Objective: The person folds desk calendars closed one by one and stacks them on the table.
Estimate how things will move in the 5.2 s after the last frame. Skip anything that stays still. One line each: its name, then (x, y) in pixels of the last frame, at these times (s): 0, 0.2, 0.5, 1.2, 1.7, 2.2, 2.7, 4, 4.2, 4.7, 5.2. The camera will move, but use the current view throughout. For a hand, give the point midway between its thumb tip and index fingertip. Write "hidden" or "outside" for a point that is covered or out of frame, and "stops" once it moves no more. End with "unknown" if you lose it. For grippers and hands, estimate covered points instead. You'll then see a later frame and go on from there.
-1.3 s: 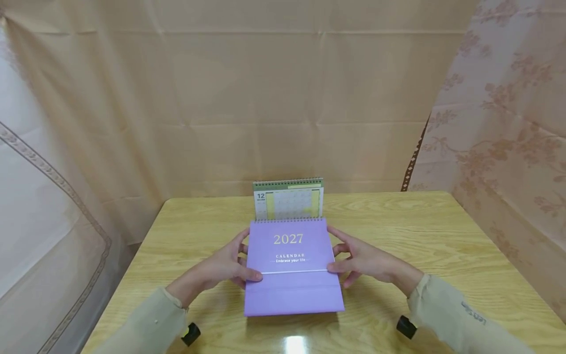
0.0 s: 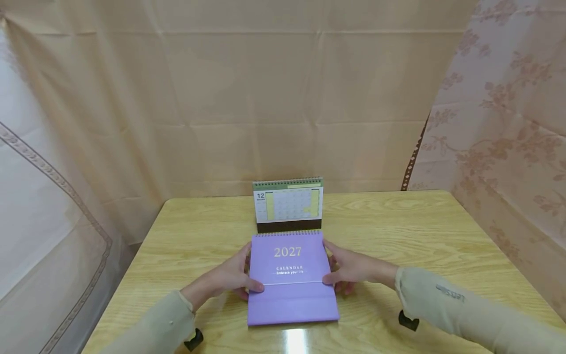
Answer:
left hand: (263, 263) (264, 263) (265, 264) (265, 267) (263, 266) (263, 265) (264, 276) (264, 278) (264, 278) (262, 271) (249, 232)
right hand: (323, 258) (323, 259) (322, 259) (323, 262) (320, 265) (314, 271) (313, 277) (311, 278) (311, 279) (308, 273) (319, 237)

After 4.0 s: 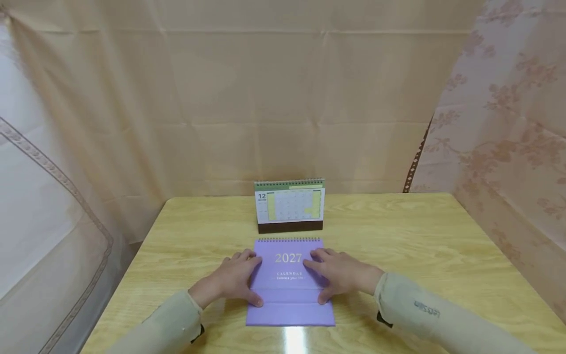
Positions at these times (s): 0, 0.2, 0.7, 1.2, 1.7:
left hand: (265, 279) (265, 279) (263, 272) (250, 232) (241, 201)
right hand: (312, 280) (312, 280) (310, 274) (321, 238) (338, 206)

